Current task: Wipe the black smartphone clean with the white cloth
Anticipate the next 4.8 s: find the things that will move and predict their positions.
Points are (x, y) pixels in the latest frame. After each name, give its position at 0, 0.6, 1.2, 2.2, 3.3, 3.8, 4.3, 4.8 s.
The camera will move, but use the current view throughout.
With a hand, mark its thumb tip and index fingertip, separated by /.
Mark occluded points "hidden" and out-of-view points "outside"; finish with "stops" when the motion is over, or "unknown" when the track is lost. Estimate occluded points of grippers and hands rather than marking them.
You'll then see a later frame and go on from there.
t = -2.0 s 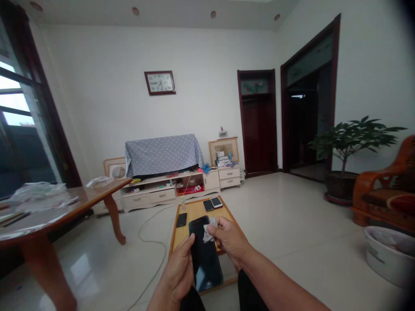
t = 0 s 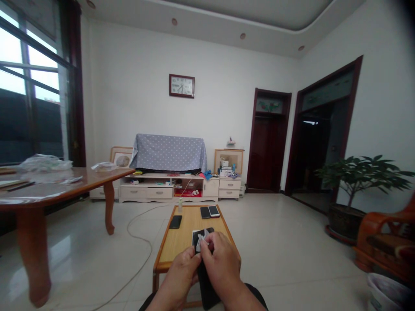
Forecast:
black smartphone: (207, 268) (208, 269) (208, 276) (209, 280) (206, 279) (205, 279) (202, 270) (198, 254)
white cloth: (202, 240) (208, 233) (211, 239) (210, 238) (207, 238) (205, 234) (209, 229) (208, 225)
left hand: (206, 252)/(211, 246) (207, 255)/(210, 249) (204, 259)/(211, 254) (208, 264)/(214, 262) (206, 263)/(211, 262) (204, 260)/(209, 259) (203, 254)/(207, 252) (197, 252)/(201, 244)
right hand: (206, 241)/(208, 245) (208, 235)/(207, 228) (209, 239)/(208, 240) (208, 242)/(209, 242) (205, 244)/(203, 243) (203, 238)/(202, 240) (205, 229)/(201, 233) (206, 225)/(202, 225)

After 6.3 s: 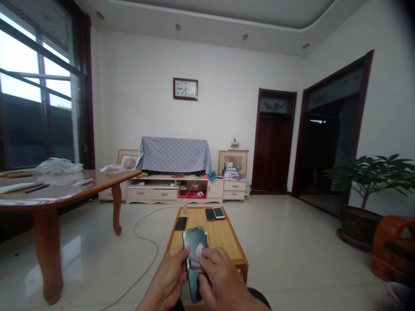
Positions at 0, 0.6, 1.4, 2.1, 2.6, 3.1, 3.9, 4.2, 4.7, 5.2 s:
black smartphone: (196, 262) (198, 262) (204, 268) (184, 248) (185, 250) (182, 251) (185, 261) (190, 262) (194, 264) (197, 264)
white cloth: (198, 257) (190, 289) (197, 251) (202, 251) (179, 273) (190, 256) (192, 258) (200, 248) (204, 237) (207, 248)
left hand: (194, 247)/(193, 250) (195, 251)/(193, 255) (199, 249)/(199, 253) (177, 241)/(183, 239) (180, 239)/(185, 243) (179, 242)/(182, 243) (192, 239)/(195, 238) (196, 241)/(198, 239) (200, 243)/(202, 239) (202, 243)/(202, 242)
right hand: (204, 279)/(197, 267) (196, 294)/(189, 291) (203, 253)/(194, 251) (211, 255)/(205, 248) (190, 277)/(182, 276) (197, 264)/(189, 265) (200, 256)/(197, 258) (207, 249)/(205, 250) (213, 241)/(211, 243) (214, 248)/(212, 252)

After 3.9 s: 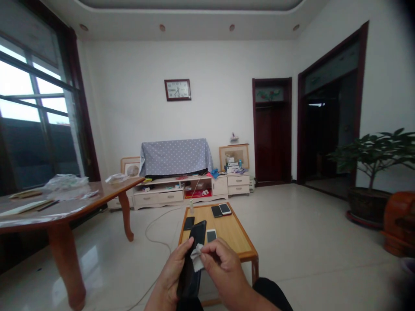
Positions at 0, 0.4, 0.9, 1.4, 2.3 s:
black smartphone: (192, 260) (197, 260) (200, 262) (204, 262) hidden
white cloth: (197, 257) (204, 247) (207, 235) (212, 246) (207, 245)
left hand: (197, 239)/(200, 238) (200, 240)/(203, 238) (205, 242)/(206, 237) (206, 242)/(207, 240) unknown
right hand: (204, 254)/(202, 256) (211, 246)/(209, 248) (216, 238)/(214, 240) (218, 245)/(216, 249) (213, 255)/(206, 248)

